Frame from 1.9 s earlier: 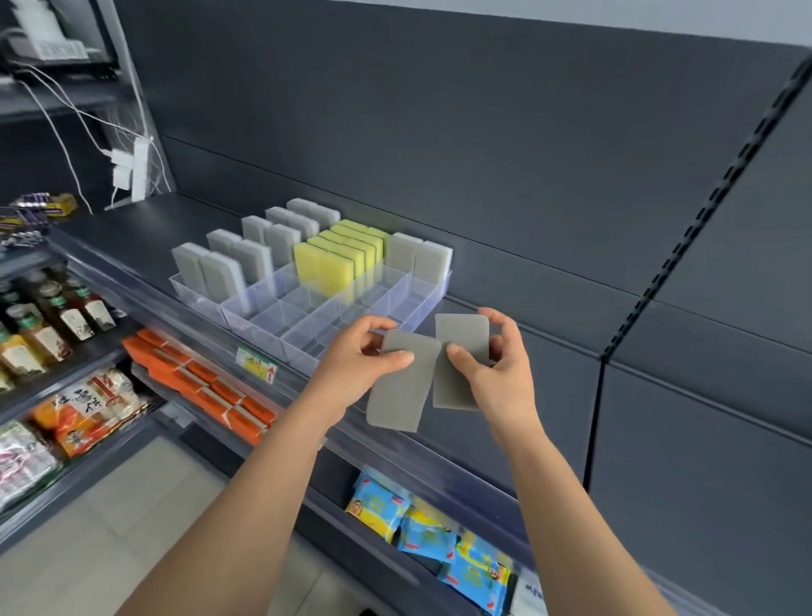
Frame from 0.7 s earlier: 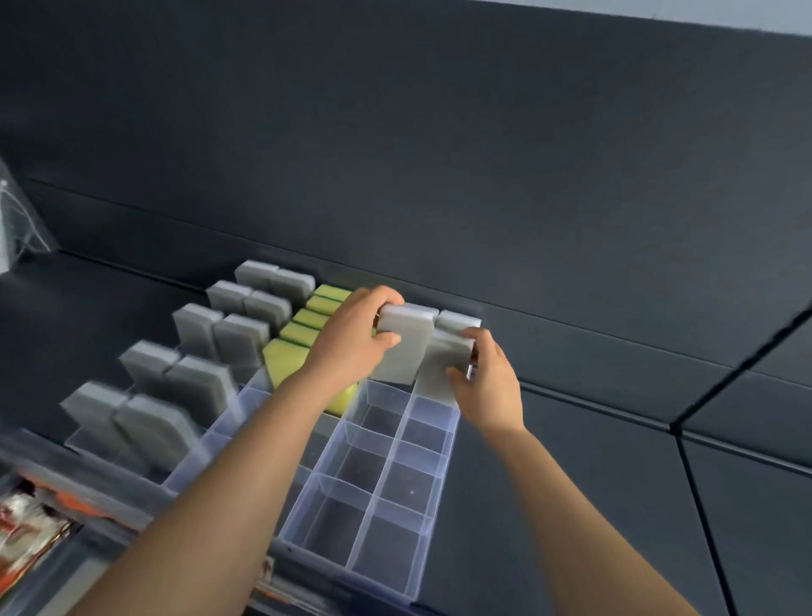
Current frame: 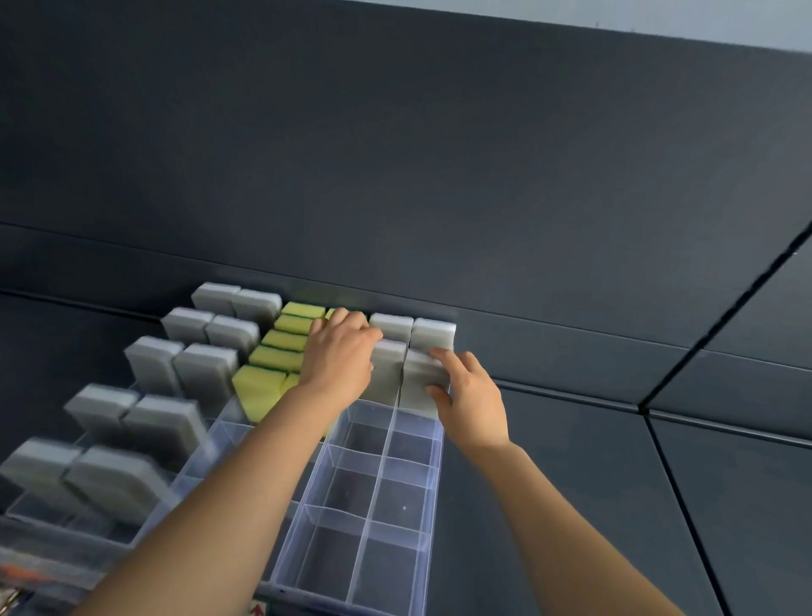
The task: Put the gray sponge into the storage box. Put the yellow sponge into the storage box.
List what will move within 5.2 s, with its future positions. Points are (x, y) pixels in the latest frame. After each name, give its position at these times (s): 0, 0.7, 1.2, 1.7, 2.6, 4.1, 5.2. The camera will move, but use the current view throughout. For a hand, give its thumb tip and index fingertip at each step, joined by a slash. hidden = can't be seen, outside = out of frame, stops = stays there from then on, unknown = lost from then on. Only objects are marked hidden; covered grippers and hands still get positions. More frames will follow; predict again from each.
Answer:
left hand: (372, 358)/(380, 332) (391, 358)/(398, 326) (537, 441)/(545, 421) (769, 562)/(776, 538) outside outside outside
right hand: (434, 384)/(430, 350) (447, 398)/(471, 350) (601, 498)/(624, 457) outside outside outside outside/(722, 589)

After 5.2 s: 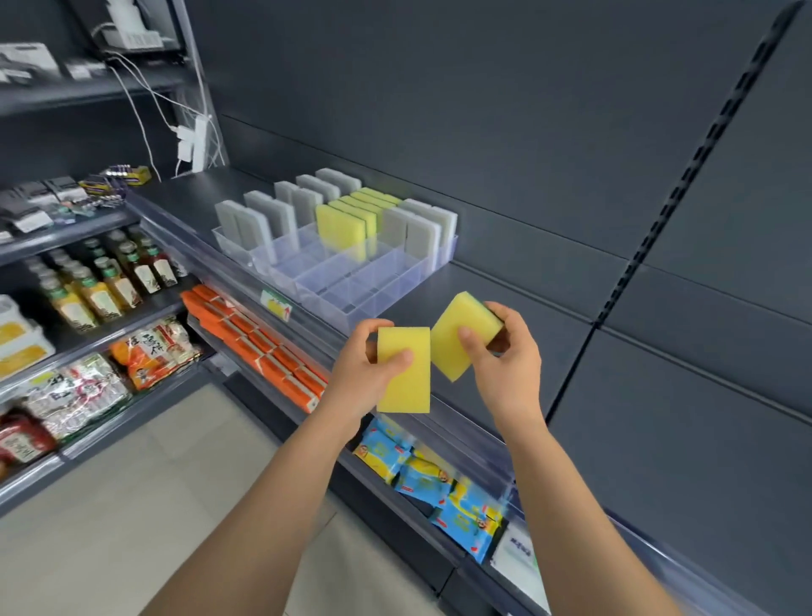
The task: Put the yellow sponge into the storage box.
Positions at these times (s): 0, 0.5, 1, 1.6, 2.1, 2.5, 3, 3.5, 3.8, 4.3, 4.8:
yellow sponge with green pad: (403, 370) (327, 276) (306, 226) (307, 204) (307, 195) (316, 198) (325, 213) (325, 215) (323, 228) stops
yellow sponge with green pad: (463, 335) (375, 260) (350, 218) (348, 223) (346, 227) (345, 244) stops
left hand: (410, 350)/(395, 322) (330, 272)/(320, 244) (308, 222)/(307, 200) (308, 203)/(312, 182) (308, 193)/(313, 173) (315, 194)/(324, 176) (319, 205)/(333, 196) (320, 210)/(334, 200) (316, 217)/(334, 214) (318, 221)/(328, 214) (315, 211)/(329, 210)
right hand: (465, 325)/(481, 303) (375, 255)/(390, 241) (351, 211)/(365, 198) (347, 213)/(361, 203) (349, 220)/(358, 209) (346, 240)/(358, 229) (342, 231)/(358, 224) (341, 232)/(358, 224) (339, 236)/(357, 226) (347, 249)/(357, 234) (342, 235)/(356, 223)

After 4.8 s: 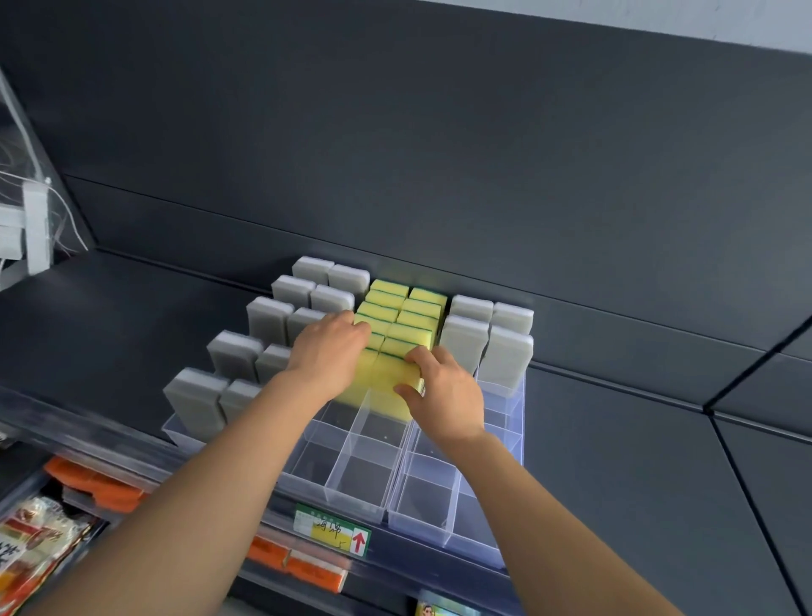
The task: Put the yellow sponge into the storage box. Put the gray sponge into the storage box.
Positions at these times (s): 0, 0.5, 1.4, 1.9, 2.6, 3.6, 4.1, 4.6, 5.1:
left hand: (339, 349)/(358, 340) (413, 367)/(427, 349) outside outside outside outside outside outside outside
right hand: (396, 380)/(409, 354) (476, 410)/(497, 380) outside outside outside outside outside outside outside

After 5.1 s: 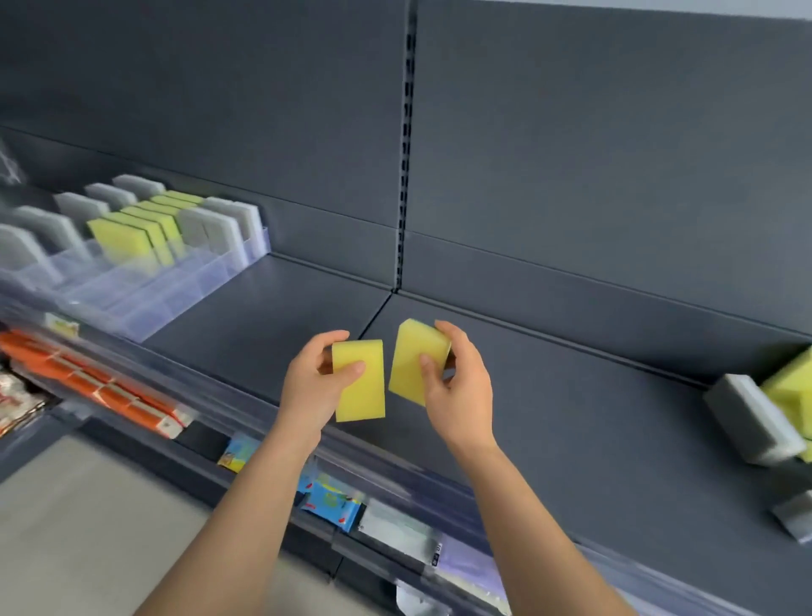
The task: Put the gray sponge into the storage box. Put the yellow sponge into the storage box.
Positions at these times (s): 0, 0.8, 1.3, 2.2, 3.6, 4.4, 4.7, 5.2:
yellow sponge with green pad: (359, 380) (114, 342) (68, 270) (57, 229) (89, 248) stops
yellow sponge with green pad: (417, 362) (168, 318) (115, 253) (102, 243) (112, 254) stops
left hand: (362, 365)/(352, 335) (120, 326)/(106, 299) (74, 261)/(62, 237) (61, 226)/(68, 207) (83, 244)/(92, 231) (77, 233)/(99, 224) (111, 231)/(125, 217) (215, 305)/(225, 290)
right hand: (426, 355)/(433, 322) (176, 310)/(187, 276) (118, 248)/(129, 225) (113, 244)/(119, 224) (122, 258)/(130, 238) (107, 249)/(127, 235) (150, 252)/(165, 240) (246, 331)/(277, 311)

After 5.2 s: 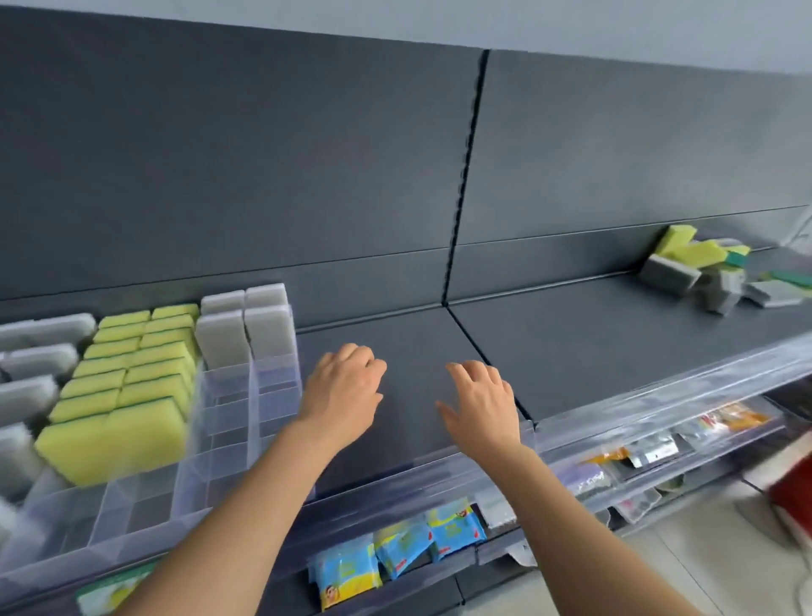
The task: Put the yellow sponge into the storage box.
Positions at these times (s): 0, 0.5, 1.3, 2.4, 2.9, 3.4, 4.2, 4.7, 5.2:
gray sponge: (669, 274) (669, 274) (669, 274) (679, 274) (658, 298) (601, 348) (447, 432) (299, 388) (231, 364)
gray sponge: (723, 292) (723, 292) (723, 292) (724, 276) (687, 268) (624, 301) (467, 367) (329, 338) (281, 329)
left hand: (380, 394)/(376, 374) (552, 380)/(547, 364) (676, 319)/(674, 308) (686, 275)/(674, 262) (658, 283)/(651, 277) (598, 331)/(590, 321) (448, 412)/(411, 394) (299, 378)/(275, 352) (225, 355)/(205, 327)
right hand: (438, 394)/(448, 359) (613, 397)/(617, 365) (726, 334)/(734, 316) (727, 292)/(733, 275) (689, 277)/(689, 261) (621, 298)/(616, 282) (466, 364)/(451, 330) (325, 333)/(318, 306) (280, 319)/(274, 295)

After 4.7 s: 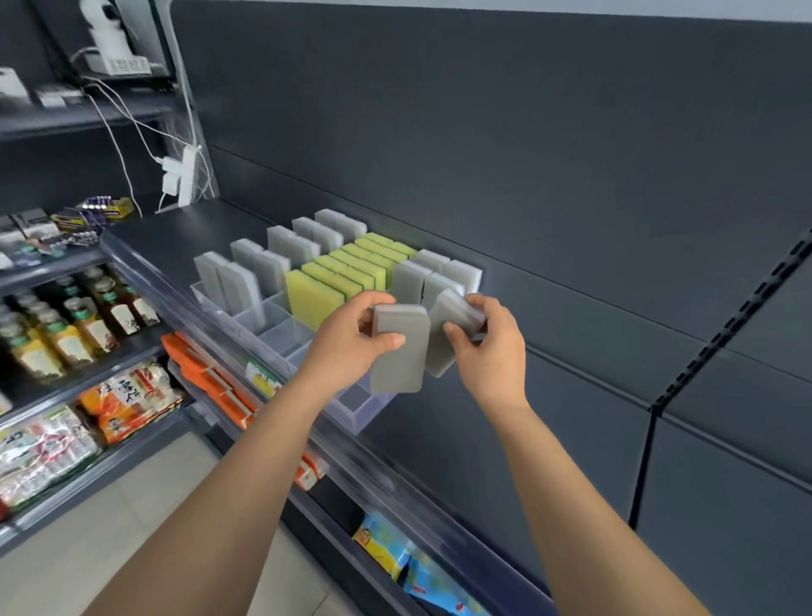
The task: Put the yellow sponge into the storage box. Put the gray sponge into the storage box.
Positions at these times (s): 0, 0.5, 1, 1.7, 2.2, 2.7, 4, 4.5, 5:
gray sponge: (398, 348) (384, 296) (380, 285) (380, 283) (384, 299) (383, 302) hidden hidden hidden
gray sponge: (452, 330) (431, 295) (415, 292) (407, 314) (408, 313) (404, 313) hidden hidden hidden
left hand: (398, 339)/(397, 306) (383, 290)/(387, 263) (380, 279)/(391, 255) (379, 279)/(396, 256) (379, 292)/(398, 274) (378, 296)/(399, 280) outside outside outside
right hand: (450, 323)/(465, 297) (438, 291)/(451, 271) (425, 288)/(436, 267) (421, 322)/(426, 303) (423, 319)/(429, 302) (420, 321)/(429, 299) outside outside unknown

